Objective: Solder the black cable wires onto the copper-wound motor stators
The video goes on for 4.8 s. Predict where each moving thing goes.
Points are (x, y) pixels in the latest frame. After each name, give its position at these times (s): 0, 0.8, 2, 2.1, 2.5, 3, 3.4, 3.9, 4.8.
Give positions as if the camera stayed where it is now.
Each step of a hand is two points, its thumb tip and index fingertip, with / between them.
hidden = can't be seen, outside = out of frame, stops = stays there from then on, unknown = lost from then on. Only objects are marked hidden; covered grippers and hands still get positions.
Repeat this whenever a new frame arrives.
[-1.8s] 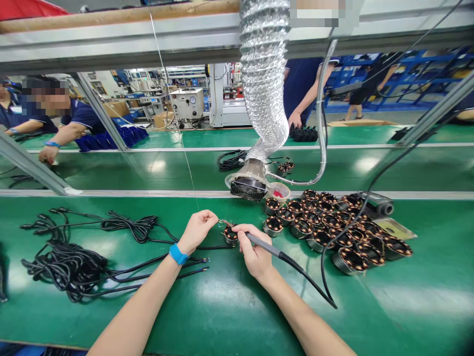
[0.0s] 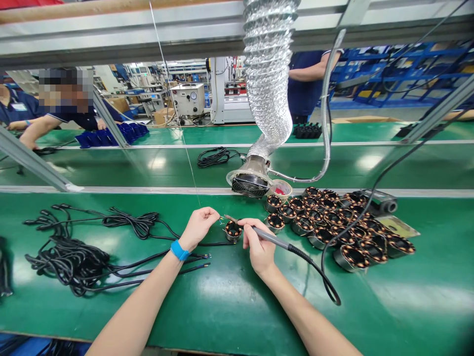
grey soldering iron: (264, 234) (265, 235) (235, 231) (235, 231) (242, 229) (236, 230) (236, 232) (254, 235) (265, 239)
left hand: (222, 214)/(219, 219) (221, 214)/(219, 219) (218, 215)/(217, 222) (219, 215)/(217, 222) (221, 217)/(217, 227) (223, 224)/(223, 229) (222, 221)/(220, 229) stops
right hand: (246, 224)/(239, 224) (247, 224)/(239, 225) (227, 226)/(220, 213) (227, 226)/(220, 213) (232, 226)/(229, 212) (229, 225)/(223, 212) (230, 226)/(222, 216) (243, 224)/(237, 216) (247, 228)/(237, 230)

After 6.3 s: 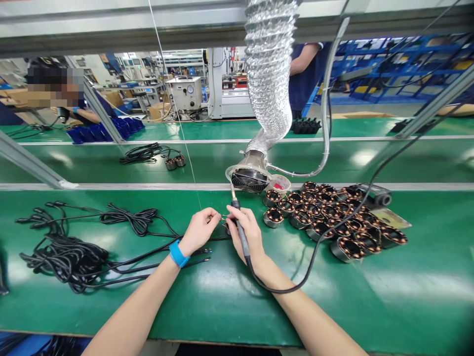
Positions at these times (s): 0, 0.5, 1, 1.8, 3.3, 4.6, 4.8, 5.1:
grey soldering iron: (239, 225) (235, 228) (234, 230) (239, 229) (263, 244) (236, 225) stops
right hand: (232, 221)/(227, 208) (230, 222)/(222, 210) (229, 225)/(221, 214) (231, 225)/(227, 212) (245, 230)/(236, 232) (231, 228)/(225, 210) stops

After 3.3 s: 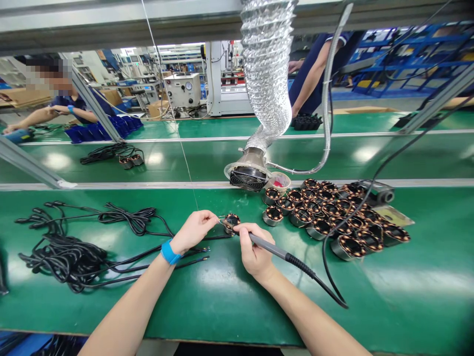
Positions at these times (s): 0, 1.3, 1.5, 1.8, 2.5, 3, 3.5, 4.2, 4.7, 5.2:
grey soldering iron: (261, 243) (235, 224) (236, 223) (237, 222) (232, 226) (231, 226) (265, 228) (244, 230) (239, 224) (242, 223)
copper-wound motor stator: (231, 223) (229, 221) (230, 221) (230, 220) hidden hidden (209, 193) (207, 189) stops
copper-wound motor stator: (273, 215) (273, 215) (273, 215) (273, 215) (273, 215) (273, 215) hidden hidden (230, 220) (232, 222)
thin silver solder wire: (183, 152) (185, 150) (183, 146) (183, 144) (184, 146) (188, 144) (193, 145) stops
left hand: (224, 217)/(217, 226) (220, 216)/(216, 225) (219, 218)/(214, 224) (220, 218)/(214, 223) (226, 218)/(222, 224) (221, 214)/(218, 221) (201, 187)/(201, 192) (227, 214)/(222, 222) (219, 214)/(219, 223) (220, 208)/(224, 210)
right hand: (243, 228)/(234, 231) (230, 226)/(224, 208) (231, 226)/(225, 208) (231, 226)/(226, 208) (228, 226)/(218, 212) (228, 224)/(220, 213) (265, 226)/(249, 215) (245, 229)/(229, 217) (231, 226)/(226, 211) (233, 230)/(229, 214)

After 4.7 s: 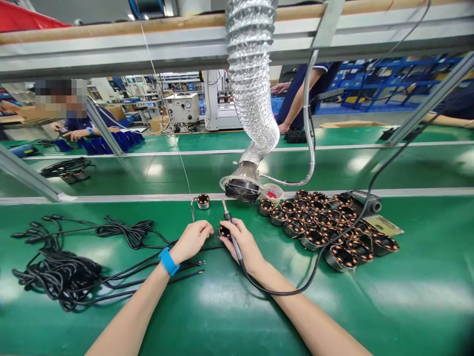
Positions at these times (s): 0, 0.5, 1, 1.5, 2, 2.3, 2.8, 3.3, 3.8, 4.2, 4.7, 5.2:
grey soldering iron: (233, 235) (236, 235) (236, 235) (237, 235) (237, 235) (243, 231) (234, 232) (233, 227) (223, 237) (221, 239) stops
left hand: (213, 226)/(214, 235) (214, 220)/(219, 221) (221, 222)/(220, 229) (221, 238)/(217, 248) (219, 224)/(220, 238) (224, 247)/(222, 247) (215, 232)/(216, 228) (214, 226)/(214, 233) (216, 239)/(218, 242) (217, 240)/(221, 243) (217, 240)/(218, 246) (215, 238)/(217, 242)
right hand: (225, 238)/(220, 223) (227, 241)/(223, 225) (227, 241)/(224, 225) (228, 241)/(225, 225) (227, 240)/(224, 224) (232, 237)/(231, 220) (223, 239)/(223, 219) (217, 226)/(219, 214) (214, 235)/(209, 222) (209, 239)/(206, 224) (207, 241)/(203, 226) (213, 236)/(206, 224)

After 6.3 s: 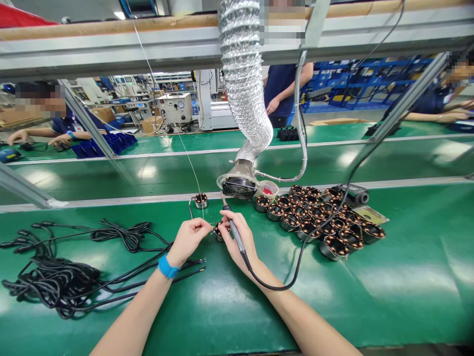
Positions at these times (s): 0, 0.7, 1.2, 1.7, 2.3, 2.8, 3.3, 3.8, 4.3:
grey soldering iron: (234, 229) (247, 232) (244, 232) (246, 234) (246, 233) (247, 235) (247, 235) (247, 234) (238, 233)
right hand: (223, 226)/(221, 213) (231, 225)/(224, 227) (228, 225)/(221, 228) (229, 226)/(222, 229) (229, 226)/(223, 228) (230, 226)/(223, 228) (229, 227)/(223, 229) (233, 226)/(226, 226) (226, 225)/(220, 218)

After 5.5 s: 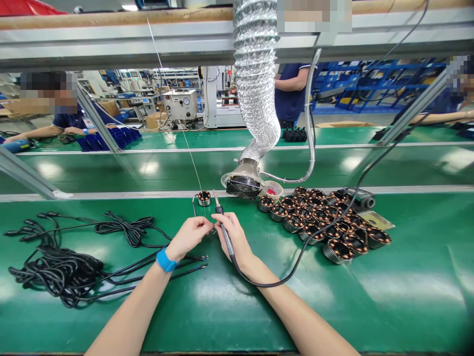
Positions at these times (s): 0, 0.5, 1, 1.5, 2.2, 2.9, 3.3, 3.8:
grey soldering iron: (225, 234) (251, 232) (254, 237) (252, 238) (257, 237) stops
right hand: (220, 226)/(211, 215) (236, 224)/(231, 219) (237, 228)/(229, 231) stops

